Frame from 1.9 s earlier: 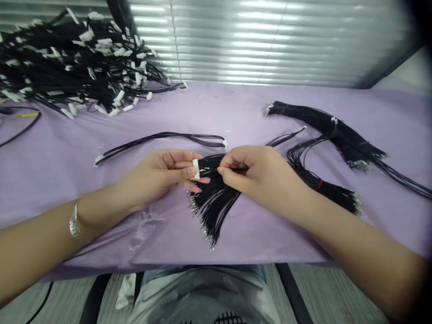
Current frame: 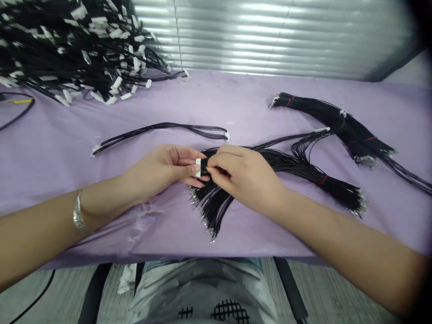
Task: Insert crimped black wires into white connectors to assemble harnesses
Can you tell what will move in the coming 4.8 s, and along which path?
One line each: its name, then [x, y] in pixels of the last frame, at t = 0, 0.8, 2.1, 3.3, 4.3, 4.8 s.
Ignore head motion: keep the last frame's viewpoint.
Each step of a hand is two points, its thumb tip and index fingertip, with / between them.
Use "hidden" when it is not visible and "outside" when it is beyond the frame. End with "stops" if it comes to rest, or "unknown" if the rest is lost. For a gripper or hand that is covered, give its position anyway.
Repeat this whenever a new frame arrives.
black wire harness with white connectors: [258, 147] [257, 145] [266, 143] [264, 145] [262, 144] [268, 143]
single crimped black wire: hidden [218, 204] [216, 164] [215, 165] [208, 162] [211, 170]
right hand: [210, 167]/[211, 173] [217, 205]/[224, 208] [222, 162]/[223, 166] [221, 164]/[222, 169] [215, 163]/[212, 165] [221, 162]/[214, 166]

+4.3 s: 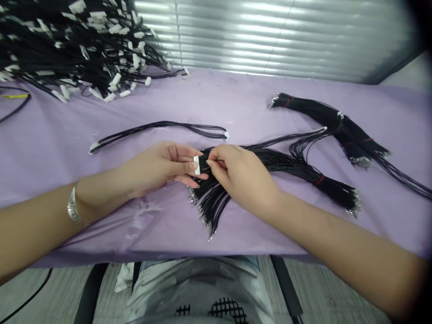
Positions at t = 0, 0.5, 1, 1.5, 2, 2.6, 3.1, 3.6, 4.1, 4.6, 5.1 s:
black wire harness with white connectors: [260, 145] [265, 144] [266, 142] [258, 147] [256, 147] [264, 141] [252, 145] [254, 147] [270, 140] [270, 141] [262, 145]
single crimped black wire: [207, 162] [210, 169] [211, 165] [205, 172] [202, 169] hidden hidden hidden hidden hidden hidden
single crimped black wire: hidden hidden hidden hidden hidden hidden hidden [205, 189] [212, 167] stops
left hand: [201, 169]/[210, 161] [200, 168]/[207, 161] [200, 168]/[205, 160] [199, 167]/[208, 162] [200, 167]/[210, 162] [197, 162]/[205, 155] [195, 163]/[203, 152] [195, 163]/[201, 154] [201, 166]/[210, 159] [203, 170]/[210, 160] [205, 171]/[210, 160]
right hand: [213, 163]/[210, 165] [219, 162]/[213, 166] [217, 162]/[216, 163] [209, 166]/[209, 170] [207, 164]/[207, 167] [209, 173]/[208, 175] [214, 196]/[215, 202] [208, 188]/[205, 190] [216, 172]/[220, 178] [221, 172]/[224, 177] [217, 170]/[219, 178]

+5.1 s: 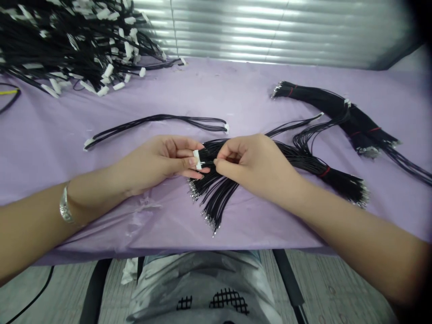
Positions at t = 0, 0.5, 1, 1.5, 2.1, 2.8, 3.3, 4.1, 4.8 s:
black wire harness with white connectors: [266, 135] [261, 130] [267, 127] [290, 122] [316, 106] [293, 112] [322, 81] [368, 105] [378, 107]
single crimped black wire: [213, 162] [211, 164] [209, 165] [206, 157] [202, 160] hidden hidden hidden hidden
left hand: [205, 165]/[210, 153] [204, 163]/[208, 154] [205, 163]/[206, 153] [208, 162]/[208, 152] [211, 160]/[209, 151] [192, 138]/[201, 132] [213, 169]/[217, 139] [215, 184]/[220, 154] [212, 202]/[234, 166]
right hand: [218, 162]/[221, 171] [218, 161]/[219, 170] [216, 167]/[219, 173] [211, 159]/[215, 167] [208, 164]/[211, 170] [280, 131]/[278, 141] [304, 104]/[305, 120] [427, 131]/[416, 137] [235, 143]/[230, 133]

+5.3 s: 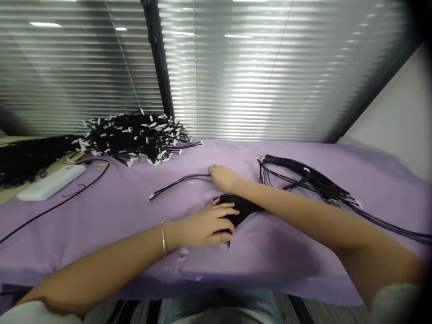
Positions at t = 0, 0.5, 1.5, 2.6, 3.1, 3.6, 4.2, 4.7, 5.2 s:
thin black wire harness with white connectors: [189, 176] [249, 152] [235, 172] [242, 169] [241, 167] [249, 170] [246, 172] stops
left hand: [233, 239]/[239, 239] [203, 173]/[213, 180] [213, 189]/[217, 188] [218, 193]/[217, 188] [218, 198]/[216, 192] [223, 201]/[223, 196] [224, 204]/[223, 196] stops
right hand: [209, 176]/[211, 174] [280, 155]/[278, 154] unknown

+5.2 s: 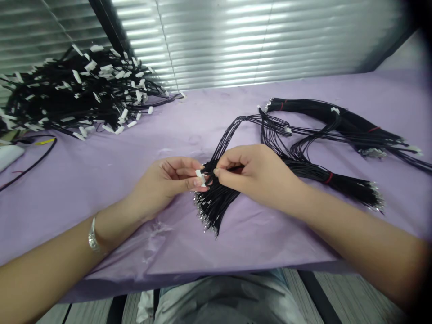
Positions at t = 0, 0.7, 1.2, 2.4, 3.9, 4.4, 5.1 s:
thin black wire harness with white connectors: [239, 119] [236, 123] [237, 126] [237, 131] [234, 132] [234, 131] [231, 129]
single crimped black wire: [213, 172] [210, 175] [211, 178] [212, 178] [212, 181] [211, 178] hidden
left hand: [204, 182]/[203, 169] [206, 182]/[203, 173] [208, 187]/[204, 177] [209, 190]/[206, 179] [209, 189]/[206, 177] [209, 187]/[206, 176] [200, 172]/[199, 164]
right hand: [220, 174]/[221, 183] [217, 176]/[217, 185] [217, 180]/[217, 189] [218, 181]/[219, 189] [218, 180]/[215, 184] [216, 176]/[216, 179] [219, 191]/[217, 193]

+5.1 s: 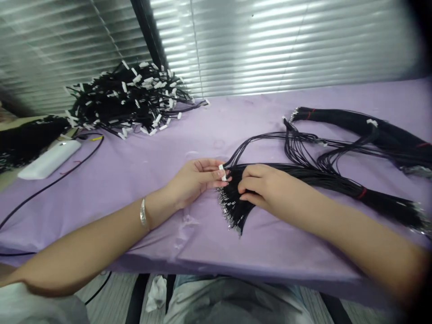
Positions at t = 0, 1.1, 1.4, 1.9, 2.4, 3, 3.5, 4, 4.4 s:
left hand: [227, 174]/[226, 166] [227, 175]/[228, 166] [228, 176]/[228, 166] [230, 179]/[230, 169] [231, 179]/[231, 170] [231, 180]/[231, 171] [232, 183]/[232, 174] [233, 185]/[233, 177] [232, 187]/[233, 178]
right hand: [242, 194]/[239, 195] [245, 181]/[242, 183] [244, 182]/[241, 185] [253, 177]/[253, 183] [252, 178]/[251, 184] [252, 178]/[254, 185] [250, 181]/[250, 188] [250, 183]/[246, 189] [249, 185]/[247, 191]

